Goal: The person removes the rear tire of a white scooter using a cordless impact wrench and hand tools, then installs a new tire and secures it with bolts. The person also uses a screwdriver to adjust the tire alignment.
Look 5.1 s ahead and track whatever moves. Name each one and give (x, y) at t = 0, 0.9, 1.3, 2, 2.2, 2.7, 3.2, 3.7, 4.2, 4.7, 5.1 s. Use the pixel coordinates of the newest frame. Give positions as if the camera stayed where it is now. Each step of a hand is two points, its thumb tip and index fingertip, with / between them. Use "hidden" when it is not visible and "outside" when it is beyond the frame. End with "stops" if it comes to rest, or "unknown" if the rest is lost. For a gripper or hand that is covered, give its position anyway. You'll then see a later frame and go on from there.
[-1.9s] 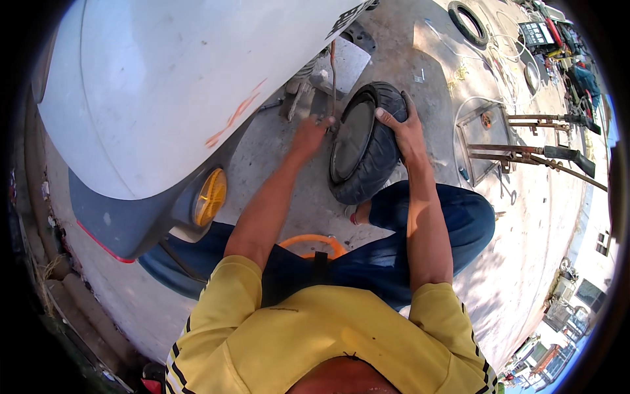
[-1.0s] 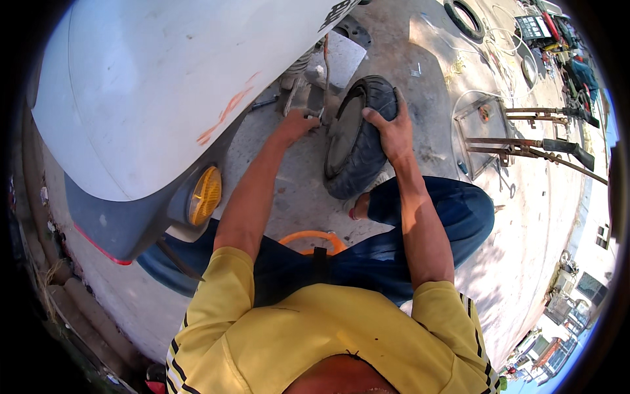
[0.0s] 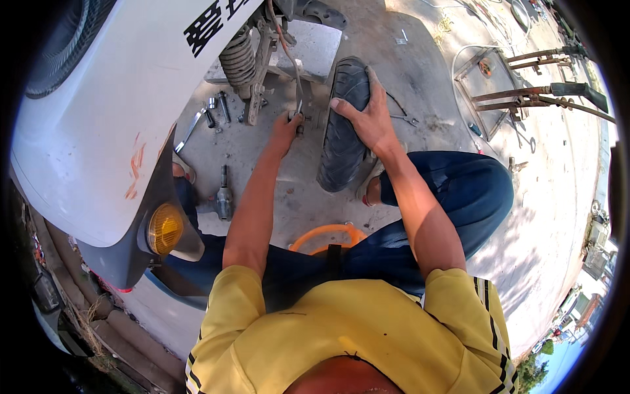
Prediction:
scooter wheel with black tire: (345, 124) (345, 124) (328, 141) (339, 135) (342, 139) (332, 133) (338, 129) (341, 125) (329, 125) stops
left hand: (301, 116)/(302, 119) (299, 118)/(299, 122) (279, 135)/(282, 142) (261, 141)/(262, 148) (263, 140)/(264, 149) (257, 134)/(259, 144) (254, 120)/(262, 123) (254, 120)/(260, 118) (245, 121)/(255, 120) (246, 119)/(251, 117) (248, 114)/(253, 116)
right hand: (336, 103)/(372, 71) (375, 116)/(381, 135) (368, 130)/(376, 149) (382, 126)/(383, 146) (381, 124)/(378, 140) (375, 124)/(366, 121) (377, 121)/(370, 113) (380, 120)/(370, 113) (370, 116)/(365, 133) (364, 117)/(362, 133) (365, 122)/(362, 130)

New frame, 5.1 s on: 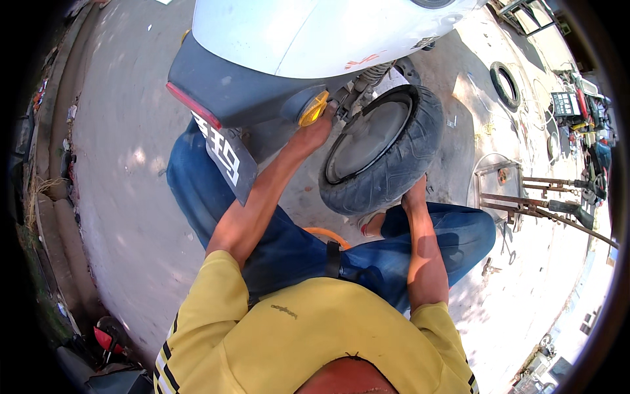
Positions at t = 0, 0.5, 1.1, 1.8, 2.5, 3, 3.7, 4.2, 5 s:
left hand: (331, 105)/(330, 109) (327, 105)/(324, 112) (330, 109)/(327, 119) (330, 105)/(328, 116) (325, 107)/(327, 117) (322, 111)/(325, 118) (325, 124)/(326, 130) (337, 130)/(337, 130) (343, 134)/(344, 127)
right hand: (405, 163)/(399, 168) (409, 161)/(401, 175) (406, 165)/(397, 173) (398, 171)/(395, 182) (399, 168)/(393, 185) (401, 166)/(390, 179) (399, 166)/(395, 179) (393, 164)/(384, 170) (389, 169)/(384, 165)

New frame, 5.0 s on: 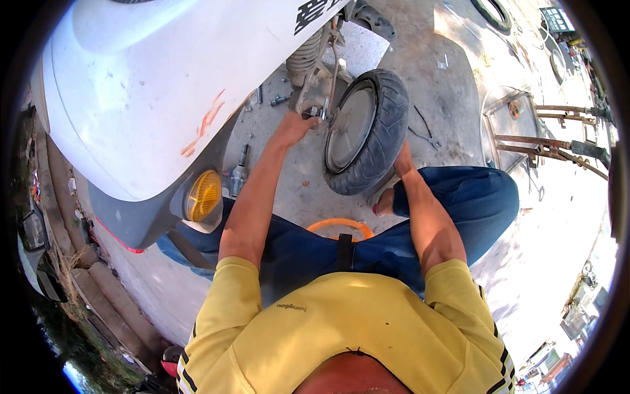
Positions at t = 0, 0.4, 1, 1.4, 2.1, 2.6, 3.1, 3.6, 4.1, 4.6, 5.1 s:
scooter wheel with black tire: (366, 132) (365, 133) (356, 132) (356, 139) (357, 141) (368, 133) (368, 132) (359, 136) (350, 131) (342, 133) (340, 143)
left hand: (320, 118)/(320, 109) (316, 116)/(317, 110) (307, 111)/(306, 108) (297, 121)/(299, 120) (280, 114)/(284, 109) (291, 109)/(294, 107) (290, 108)/(293, 101) (283, 105)/(288, 101) (276, 108)/(280, 104) (275, 107)/(279, 103) (287, 122)/(289, 121)
right hand: (385, 138)/(378, 134) (386, 137)/(380, 137) (379, 134)/(375, 148) (385, 138)/(382, 155) (395, 143)/(388, 160) (408, 134)/(398, 142) (406, 133)/(397, 127) (396, 137)/(387, 153) (389, 131)/(380, 148) (391, 139)/(382, 158) (398, 152)/(393, 169)

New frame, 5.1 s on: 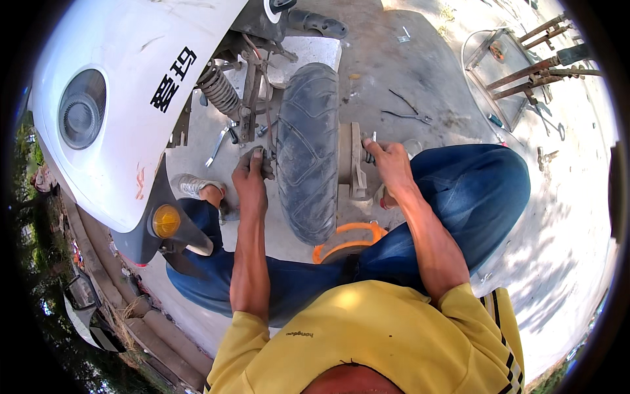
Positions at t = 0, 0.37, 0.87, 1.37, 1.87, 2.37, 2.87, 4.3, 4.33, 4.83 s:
scooter wheel with black tire: (310, 153) (365, 145) (343, 143) (312, 146) (302, 141) (303, 146) (307, 137) (299, 133) stops
left hand: (257, 151)/(263, 149) (289, 144)/(293, 140) (260, 155)/(264, 149) (254, 145)/(259, 139) (248, 140)/(252, 134) (257, 137)/(258, 132) (255, 132)/(256, 127) (248, 121)/(243, 114) (247, 122)/(243, 115) (250, 123)/(253, 118)
right hand: (368, 142)/(374, 161) (411, 137)/(411, 151) (384, 122)/(387, 138) (373, 123)/(368, 137) (370, 116)/(367, 134) (373, 118)/(370, 136) (374, 113)/(372, 128) (378, 101)/(377, 118) (377, 101)/(376, 118) (367, 105)/(368, 125)

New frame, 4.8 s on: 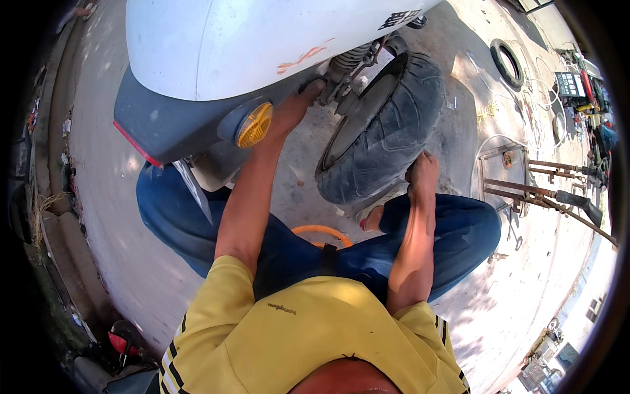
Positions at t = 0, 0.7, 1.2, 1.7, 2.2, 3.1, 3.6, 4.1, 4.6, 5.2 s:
scooter wheel with black tire: (381, 128) (373, 122) (371, 122) (367, 123) (388, 122) stops
cordless impact wrench: (239, 163) (239, 163) (239, 163) (239, 163) (249, 162) (336, 144) (367, 113) hidden hidden hidden
left hand: (319, 87)/(320, 84) (312, 86)/(317, 77) (311, 82)/(312, 79) (217, 151)/(215, 152) (233, 162)/(236, 155) (283, 132)/(279, 128) (277, 120)/(268, 106) (287, 120)/(278, 107) (292, 121)/(285, 110) (300, 147)/(296, 134)
right hand: (418, 141)/(407, 156) (412, 140)/(400, 152) (408, 138)/(399, 154) (400, 129)/(388, 142) (456, 126)/(453, 117) (436, 132)/(457, 101) (406, 153)/(443, 110) (373, 187)/(430, 124) (385, 178)/(431, 120) (394, 180)/(439, 143)

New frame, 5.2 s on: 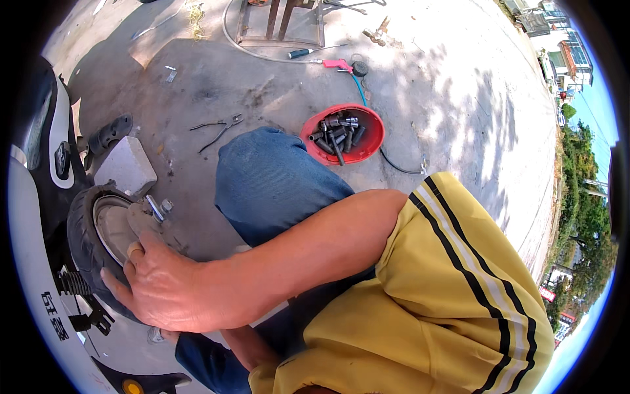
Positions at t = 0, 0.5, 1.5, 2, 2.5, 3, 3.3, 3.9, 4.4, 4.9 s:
cordless impact wrench: hidden (217, 286) (190, 308) (176, 286) (176, 286) (176, 286) (182, 297) (200, 311) (230, 354) (232, 348)
short chrome socket: (126, 263) (126, 263) (126, 263) (126, 263) (144, 269) (162, 275) hidden hidden hidden (216, 309)
left hand: (189, 258)/(179, 257) (203, 291)/(194, 286) (214, 275)/(197, 271) (161, 258)/(148, 259) (142, 245)/(136, 248) (176, 265)/(173, 267) (211, 274)/(199, 271) (224, 267)/(215, 268) (237, 285)/(236, 282) (197, 281)/(208, 277)
right hand: (153, 300)/(109, 260) (347, 127)/(352, 107) (103, 263)/(90, 200) (112, 289)/(98, 214) (138, 302)/(103, 209) (120, 284)/(90, 211) (114, 270)/(104, 206) (235, 273)/(241, 264) (224, 306)/(219, 290) (233, 292)/(234, 278)

